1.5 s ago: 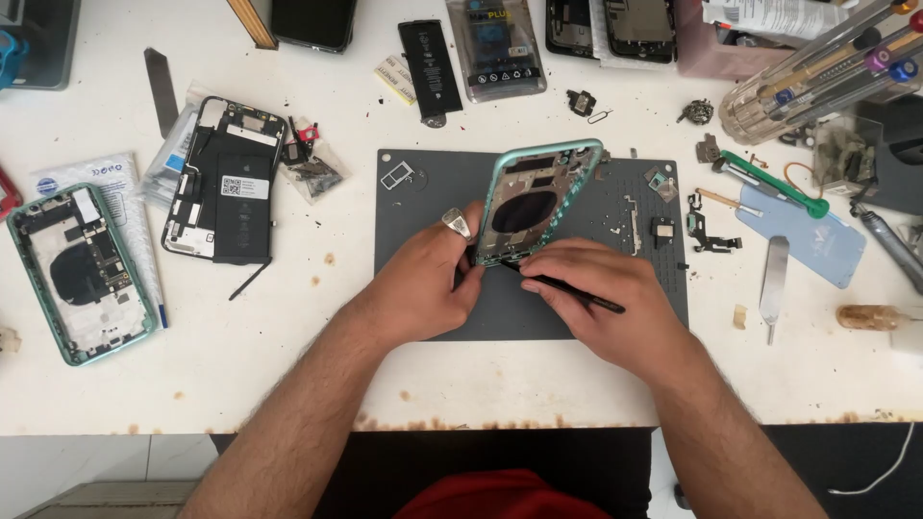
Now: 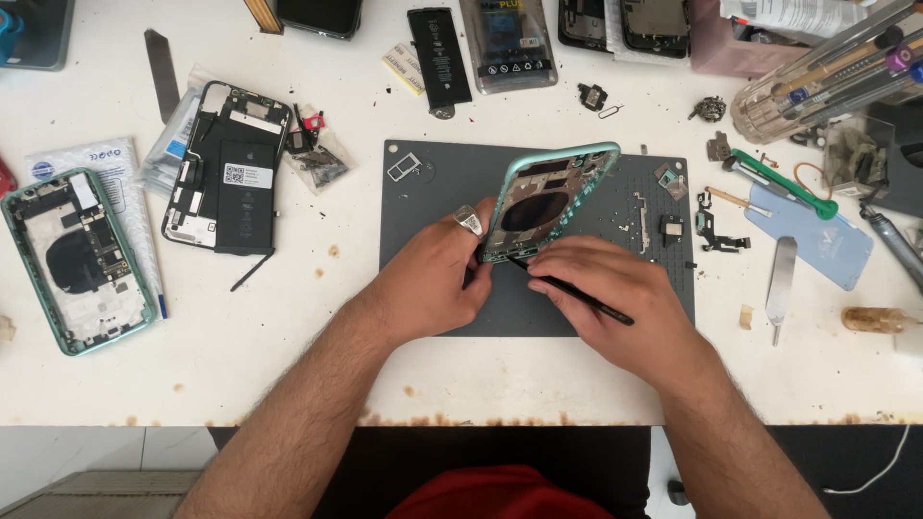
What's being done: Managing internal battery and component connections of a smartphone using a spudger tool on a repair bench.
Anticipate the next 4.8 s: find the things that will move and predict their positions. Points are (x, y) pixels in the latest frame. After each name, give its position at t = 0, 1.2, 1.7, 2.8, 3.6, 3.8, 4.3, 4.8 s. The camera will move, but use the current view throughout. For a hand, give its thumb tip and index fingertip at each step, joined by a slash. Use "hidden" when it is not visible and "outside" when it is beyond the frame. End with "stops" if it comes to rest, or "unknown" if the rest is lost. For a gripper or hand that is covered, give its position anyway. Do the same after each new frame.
left hand: (483, 265)/(502, 205) (488, 269)/(498, 200) (488, 266)/(494, 196) (490, 265)/(490, 200) (493, 263)/(493, 221) (490, 264)/(492, 205) (491, 265)/(493, 205) (491, 263)/(487, 232)

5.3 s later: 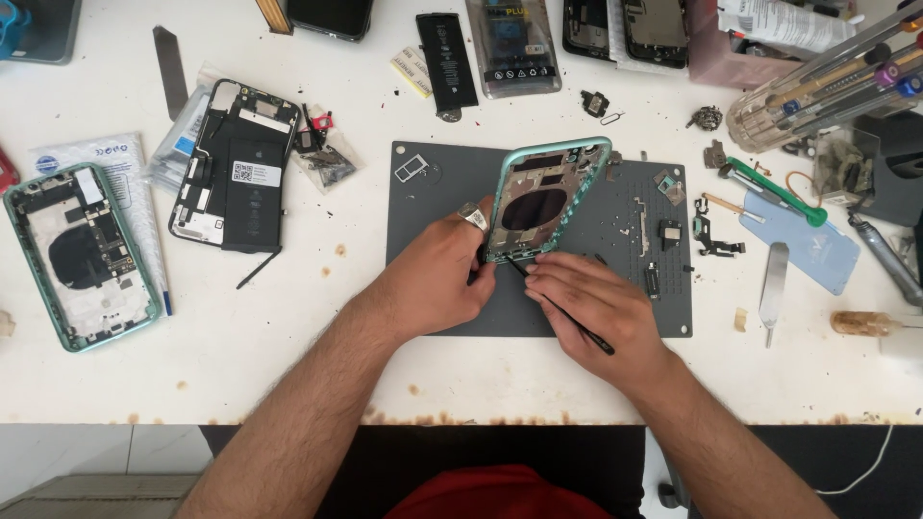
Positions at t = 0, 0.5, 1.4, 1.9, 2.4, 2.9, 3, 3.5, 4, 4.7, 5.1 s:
empty mint green phone housing: (544, 199) (544, 200) (544, 200) (546, 202) (545, 201) (545, 201) (546, 200) (548, 205) (545, 212) (558, 225) (548, 207)
black tweezers: (565, 310) (566, 305) (569, 303) (573, 300) (569, 300) (570, 302) (569, 302) (604, 294) (582, 295) (576, 306) (572, 305)
left hand: (498, 262)/(494, 239) (496, 264)/(487, 256) (495, 263)/(481, 271) (497, 263)/(489, 249) (498, 262)/(492, 251) (496, 263)/(490, 258) (498, 263)/(489, 257) (499, 267)/(506, 214) (514, 247)/(520, 240) (525, 243)/(519, 256) (512, 244)/(512, 243)
right hand: (528, 293)/(521, 287) (530, 290)/(524, 285) (531, 288)/(526, 281) (535, 284)/(532, 279) (532, 286)/(529, 278) (532, 292)/(526, 284) (530, 288)/(525, 283) (560, 278)/(560, 273) (544, 286)/(543, 283) (530, 281)/(530, 283) (527, 282)/(525, 281)

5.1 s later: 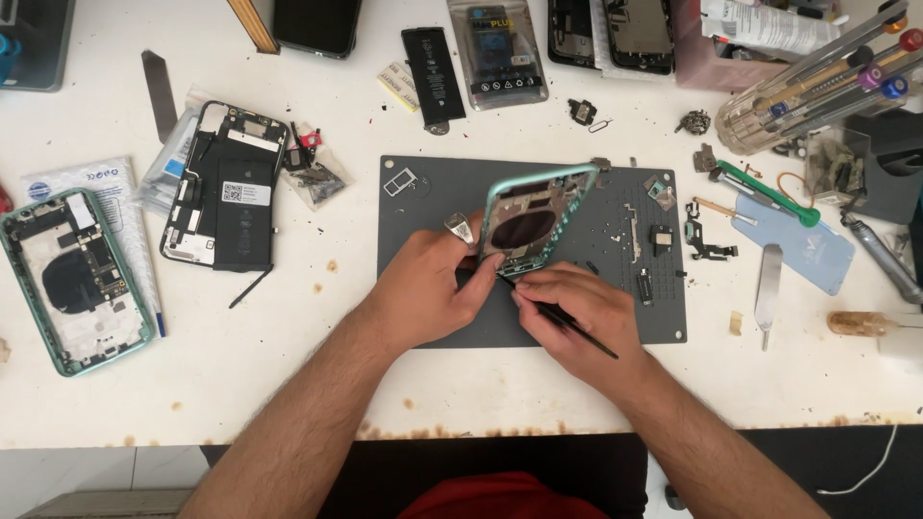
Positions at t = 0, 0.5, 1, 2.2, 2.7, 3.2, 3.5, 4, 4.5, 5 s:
empty mint green phone housing: (532, 221) (523, 208) (520, 207) (518, 206) (520, 206) (517, 205) (515, 206) (514, 207) (494, 196) (465, 179)
black tweezers: (560, 317) (561, 313) (558, 315) (556, 318) (586, 314) (698, 243) (720, 248) (738, 250) (756, 280) (773, 294)
left hand: (497, 259)/(498, 257) (499, 249)/(491, 251) (498, 248)/(490, 248) (490, 253)/(484, 261) (497, 251)/(484, 258) (491, 254)/(478, 265) (493, 250)/(481, 261) (490, 258)/(494, 240) (481, 247)/(455, 270) (463, 229)/(466, 209)
right hand: (515, 295)/(512, 295) (518, 294)/(515, 294) (515, 296)/(519, 299) (512, 295)/(514, 302) (536, 294)/(542, 293) (699, 233)/(691, 223) (728, 239)/(719, 224) (735, 241)/(734, 227) (765, 259)/(766, 266) (784, 267)/(791, 273)

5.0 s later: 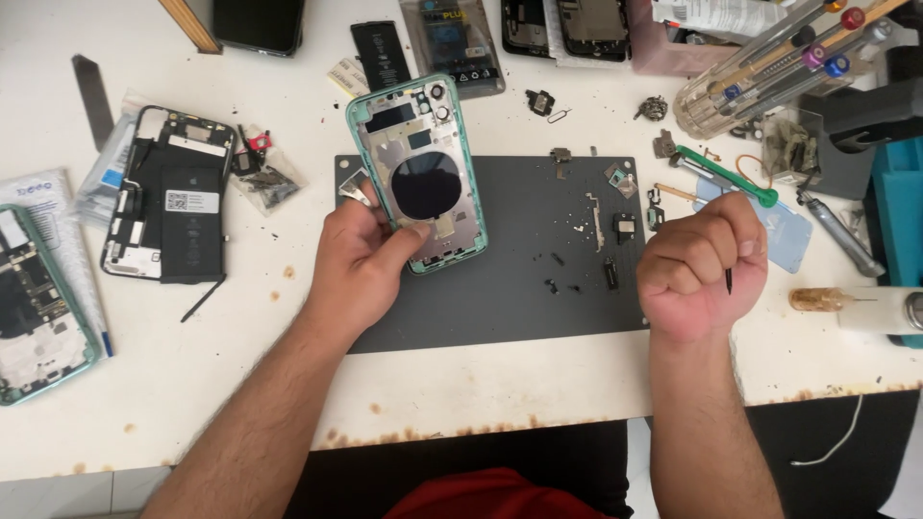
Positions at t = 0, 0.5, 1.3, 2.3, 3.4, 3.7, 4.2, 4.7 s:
empty mint green phone housing: (420, 174) (425, 180) (373, 159) (386, 166) (373, 159) (362, 163) (352, 162) (333, 144)
black tweezers: (728, 277) (735, 279) (733, 264) (725, 260) (550, 355) (503, 380) (508, 387) (764, 211)
left hand: (421, 226)/(423, 205) (424, 231)/(426, 212) (382, 216)/(374, 228) (393, 226)/(389, 214) (378, 219)/(366, 223) (369, 219)/(353, 231) (359, 220)/(336, 229) (340, 207)/(331, 193)
right hand: (736, 249)/(745, 255) (734, 248)/(752, 255) (746, 240)/(748, 251) (735, 236)/(738, 247) (602, 275)/(563, 264) (502, 335)/(461, 271) (498, 335)/(455, 280) (730, 161)/(614, 186)

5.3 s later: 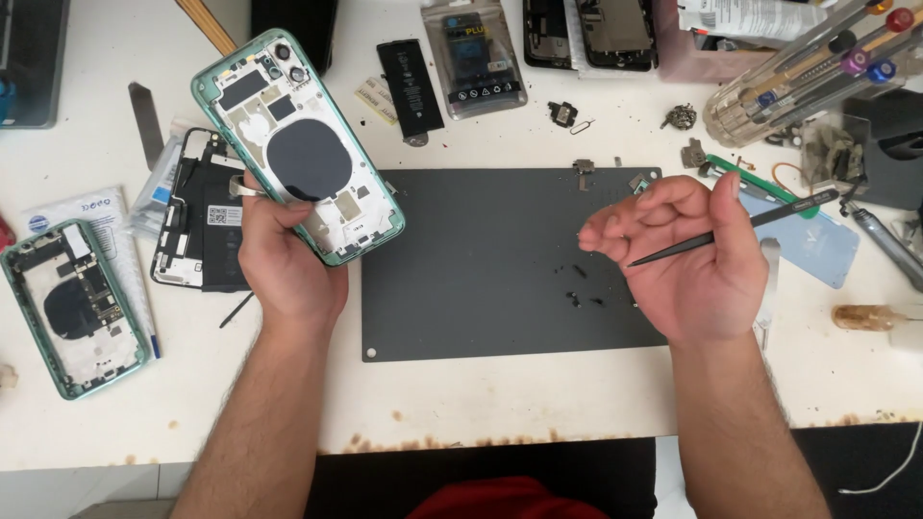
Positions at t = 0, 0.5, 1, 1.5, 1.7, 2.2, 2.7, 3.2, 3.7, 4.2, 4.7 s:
empty mint green phone housing: (300, 148) (410, 187) (482, 238) (501, 249) (503, 251) (505, 249) (473, 210) (507, 238) stops
black tweezers: (733, 229) (675, 273) (669, 338) (700, 337) (702, 336) (704, 335) (667, 340) (612, 333) (530, 339) stops
left hand: (296, 208)/(287, 156) (403, 225)/(406, 185) (467, 242)/(470, 257) (480, 243)/(516, 280) (481, 241)/(513, 284) (483, 241)/(520, 270) (465, 259)/(432, 296) (471, 273)/(486, 271) (475, 268)/(490, 277) (466, 272)/(478, 286) (470, 267)/(485, 276)
right hand: (732, 181)/(642, 207) (621, 222)/(569, 234) (550, 302)/(545, 277) (566, 300)/(575, 271) (568, 299)/(575, 273) (571, 301)/(578, 271) (567, 313)/(552, 295) (549, 304)/(540, 304) (501, 318)/(492, 302) (497, 317)/(492, 313) (498, 319)/(492, 314)

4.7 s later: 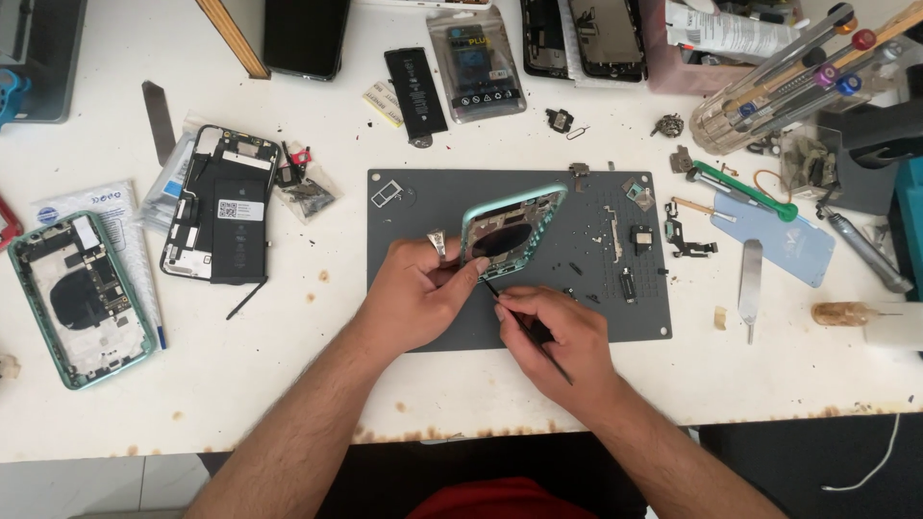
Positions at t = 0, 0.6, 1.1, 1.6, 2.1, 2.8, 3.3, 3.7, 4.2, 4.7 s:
black tweezers: (526, 332) (528, 328) (535, 325) (537, 323) (535, 322) (543, 323) (586, 326) (664, 304) (683, 323) (678, 343)
left hand: (475, 261)/(490, 270) (476, 263)/(491, 269) (469, 266)/(479, 279) (469, 265)/(481, 276) (473, 265)/(485, 275) (473, 264)/(487, 274) (469, 262)/(478, 273) (467, 262)/(477, 269) (463, 262)/(470, 271) (480, 260)/(427, 285)
right hand: (503, 310)/(497, 306) (504, 306)/(501, 304) (505, 306)/(503, 297) (506, 303)/(503, 298) (503, 305)/(501, 299) (513, 305)/(511, 297) (545, 303)/(545, 291) (623, 280)/(626, 267) (646, 292)/(655, 280) (656, 310)/(668, 304)

